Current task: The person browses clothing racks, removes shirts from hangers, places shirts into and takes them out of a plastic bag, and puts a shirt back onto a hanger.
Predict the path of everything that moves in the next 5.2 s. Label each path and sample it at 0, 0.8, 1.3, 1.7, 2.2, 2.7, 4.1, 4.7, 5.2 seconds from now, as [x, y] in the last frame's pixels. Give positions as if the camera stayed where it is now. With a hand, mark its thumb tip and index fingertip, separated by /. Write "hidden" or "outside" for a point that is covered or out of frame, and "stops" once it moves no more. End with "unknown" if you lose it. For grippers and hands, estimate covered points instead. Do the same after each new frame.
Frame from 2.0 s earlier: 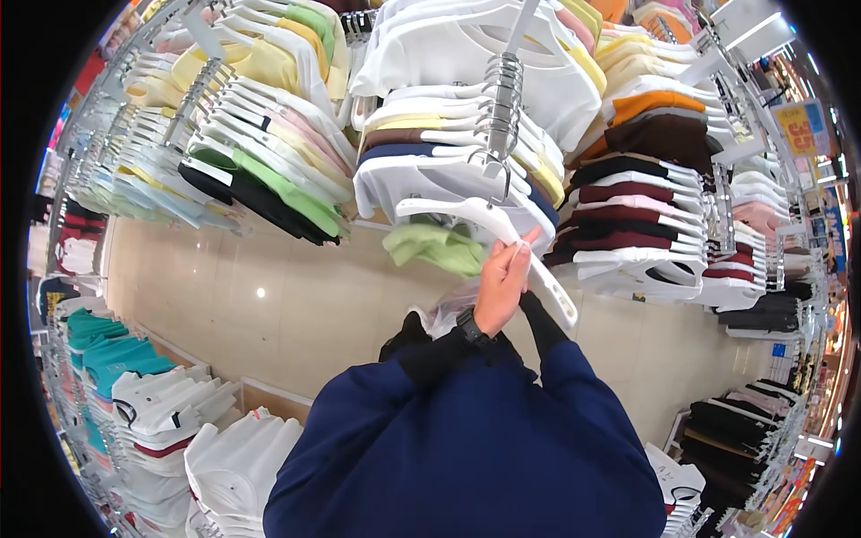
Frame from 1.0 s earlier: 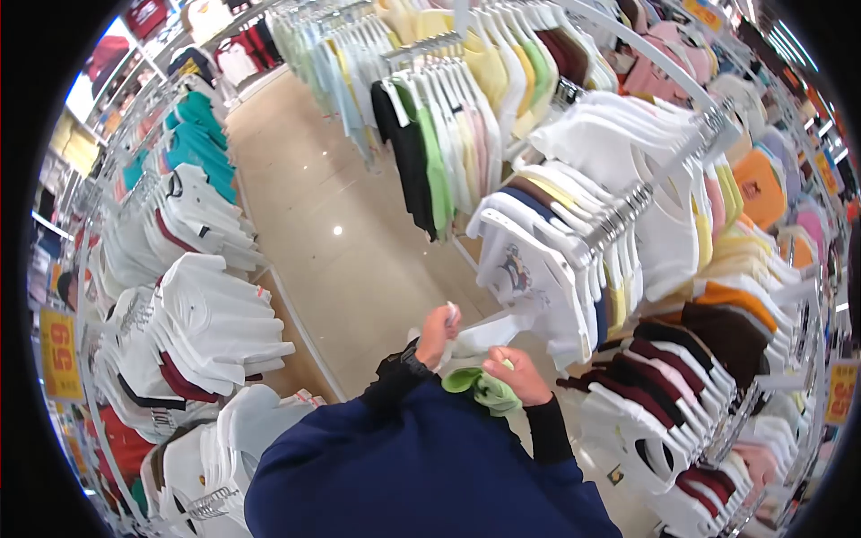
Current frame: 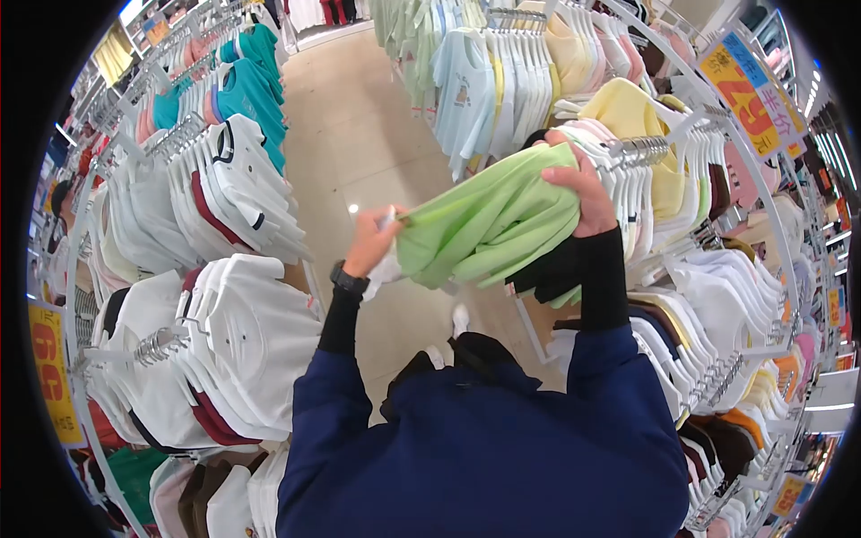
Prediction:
light green T-shirt: [487, 222] [460, 77] [450, 45] [429, 20] outside outside outside outside outside
translucent white plastic bag: [383, 269] [368, 65] [385, 34] [372, 4] outside outside outside outside outside
left hand: [404, 220]/[407, 217] [402, 56]/[396, 57] [413, 12]/[409, 15] outside outside outside outside outside outside
right hand: [543, 169]/[554, 152] [528, 65]/[526, 66] [512, 53]/[516, 53] [496, 27]/[500, 33] [507, 1]/[507, 10] outside outside outside outside

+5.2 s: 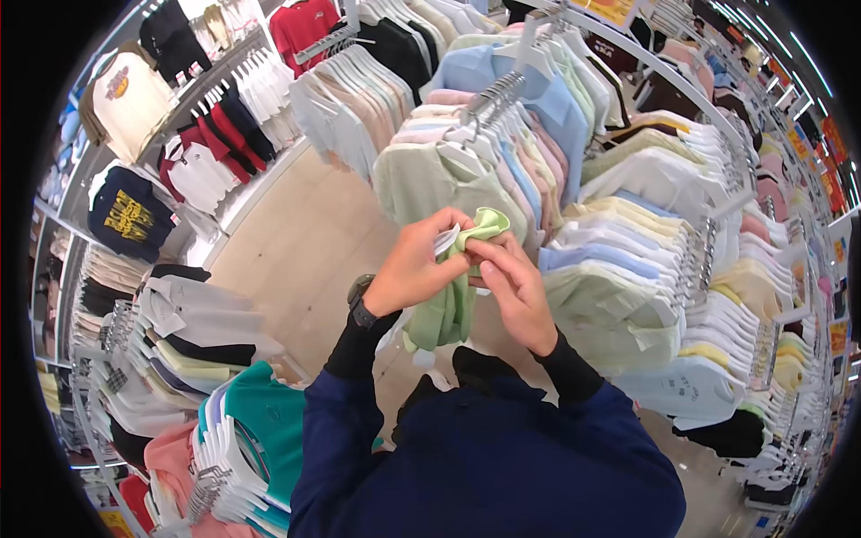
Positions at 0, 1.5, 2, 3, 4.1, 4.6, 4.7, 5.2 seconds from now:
light green T-shirt: [455, 285] [252, 94] [235, 88] [241, 56] [296, 12] [320, 4] [323, 2] outside
translucent white plastic bag: [401, 330] [227, 133] [209, 127] [228, 77] [291, 29] [305, 24] [308, 20] outside
left hand: [468, 254]/[471, 234] [243, 111]/[245, 110] [227, 105]/[227, 107] [238, 68]/[238, 69] [294, 26]/[296, 27] [317, 18]/[318, 19] [324, 12]/[325, 13] outside
right hand: [482, 266]/[464, 247] [250, 68]/[251, 68] [237, 65]/[239, 63] [242, 40]/[243, 39] outside outside outside outside

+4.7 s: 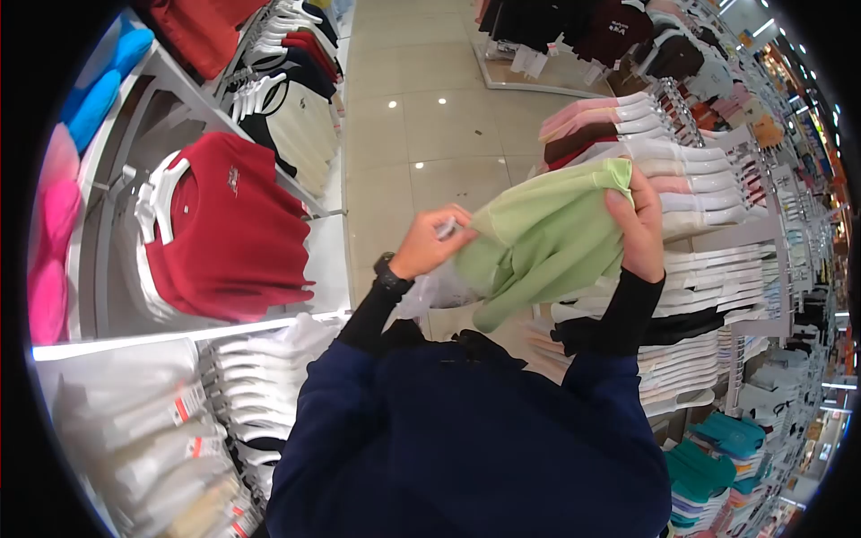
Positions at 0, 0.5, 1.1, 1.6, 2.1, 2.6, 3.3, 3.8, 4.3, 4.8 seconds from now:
light green T-shirt: [545, 239] [460, 112] [436, 41] [458, 30] [442, 7] outside [545, 14] [581, 30] [613, 28] [650, 67]
translucent white plastic bag: [433, 288] [307, 130] [387, 91] [395, 35] outside outside [520, 5] [563, 16] [600, 13] [652, 32]
left hand: [473, 235]/[471, 233] [395, 86]/[394, 81] [416, 63]/[429, 64] [457, 19]/[467, 30] outside outside/[463, 3] [538, 16]/[541, 24] [586, 21]/[585, 28] [622, 23]/[626, 32] [663, 32]/[664, 39]
right hand: [606, 190]/[598, 168] [517, 82]/[509, 85] outside [489, 3]/[463, 15] [457, 10]/[457, 10] outside [537, 1]/[548, 9] [593, 33]/[586, 37] [617, 29]/[619, 40] [655, 68]/[652, 68]

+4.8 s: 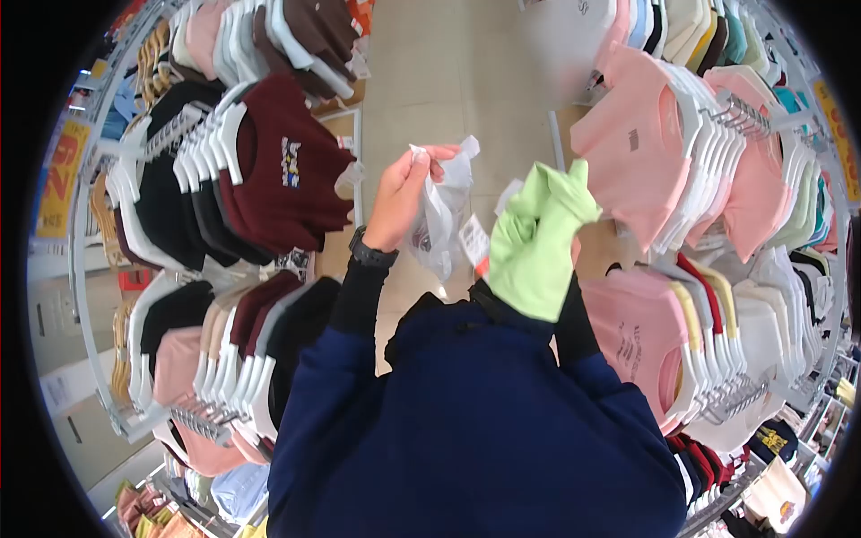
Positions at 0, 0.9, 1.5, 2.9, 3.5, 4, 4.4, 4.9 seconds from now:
light green T-shirt: [541, 239] [530, 34] [446, 17] hidden hidden hidden hidden hidden
translucent white plastic bag: [441, 213] [467, 56] outside outside outside outside outside outside
dark red T-shirt: [425, 235] [464, 62] outside hidden outside outside outside outside
left hand: [429, 155]/[448, 151] outside/[490, 13] outside outside outside outside outside outside
right hand: [553, 236]/[529, 219] [532, 33]/[546, 31] [452, 29]/[453, 14] outside outside outside outside outside

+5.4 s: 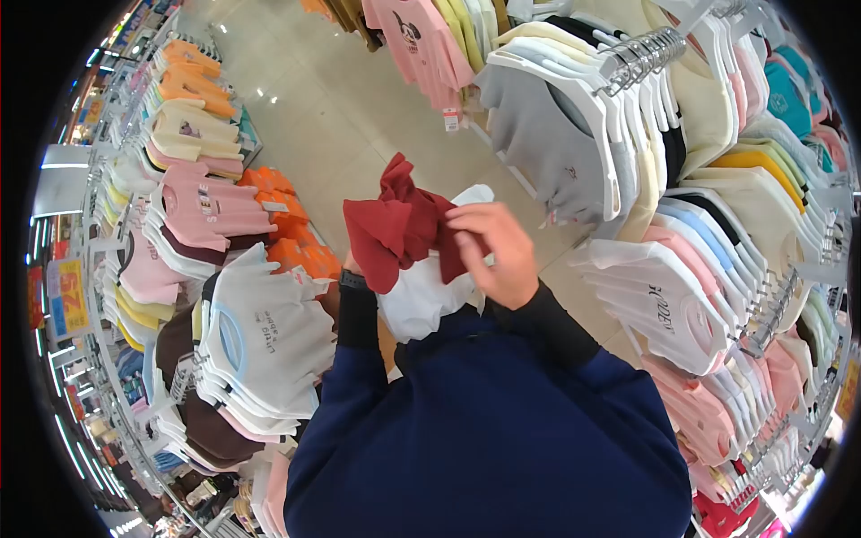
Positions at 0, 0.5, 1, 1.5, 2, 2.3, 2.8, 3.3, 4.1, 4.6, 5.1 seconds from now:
translucent white plastic bag: [428, 289] [362, 266] [329, 243] [356, 213] [320, 194] [360, 185] [374, 185] [405, 215] [402, 177] [409, 171] [388, 188]
dark red T-shirt: [401, 226] [371, 191] [358, 181] [439, 164] [421, 160] [432, 166] [458, 176] [458, 203] [451, 191] [449, 159] [459, 171]
white plastic hanger: [589, 105] [589, 105] [589, 105] [589, 105] [589, 105] [589, 105] [589, 105] [584, 99] [537, 229] [504, 225] [460, 192]
left hand: [389, 222]/[395, 206] [382, 185]/[376, 170] [388, 164]/[404, 155] [381, 150]/[394, 156] [380, 138]/[383, 128] [386, 98]/[385, 94] [413, 120]/[417, 110] [453, 150]/[452, 143] [446, 116]/[442, 111] [448, 106]/[447, 98] [448, 110]/[453, 95]
right hand: [465, 236]/[464, 217] [397, 181]/[402, 177] [382, 171]/[365, 138] [458, 121]/[444, 107] [471, 131]/[465, 111] [488, 158]/[480, 141] [536, 201]/[532, 193] [588, 157]/[603, 149] [539, 303]/[551, 310] [509, 286]/[520, 289] [477, 232]/[490, 229]

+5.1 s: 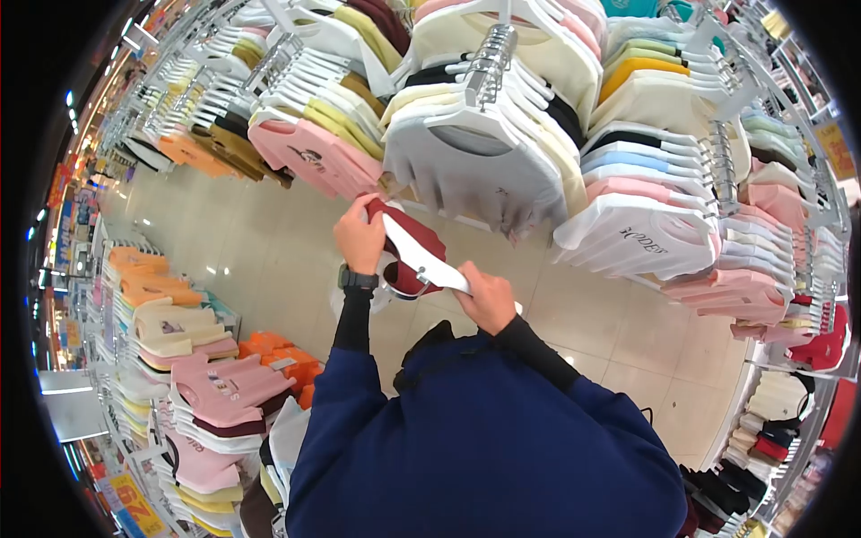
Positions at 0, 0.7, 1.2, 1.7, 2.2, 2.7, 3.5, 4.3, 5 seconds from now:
translucent white plastic bag: [370, 293] [379, 320] [394, 305] [322, 279] [380, 305] [324, 314] [336, 325] [357, 315] [376, 275]
dark red T-shirt: [414, 249] [413, 223] [422, 240] [417, 237] [415, 244] [386, 256] [400, 257] [418, 247] [461, 235]
white plastic hanger: [425, 264] [443, 247] [459, 214] [438, 186] [394, 203] [378, 216] [353, 241] [402, 220] [458, 189]
left hand: [378, 208]/[375, 194] [440, 259]/[439, 238] [404, 244]/[394, 209] [396, 210]/[384, 191] [369, 233]/[358, 212] [350, 248]/[337, 225] [331, 269]/[321, 248] [377, 251]/[366, 228] [396, 212]/[388, 196]
right hand: [456, 285]/[464, 277] [450, 247]/[464, 219] [455, 226]/[464, 205] [475, 210]/[494, 214] [471, 203]/[479, 196] [425, 230]/[438, 214] [489, 184]/[489, 179] [436, 223]/[416, 206] [494, 216]/[504, 201]

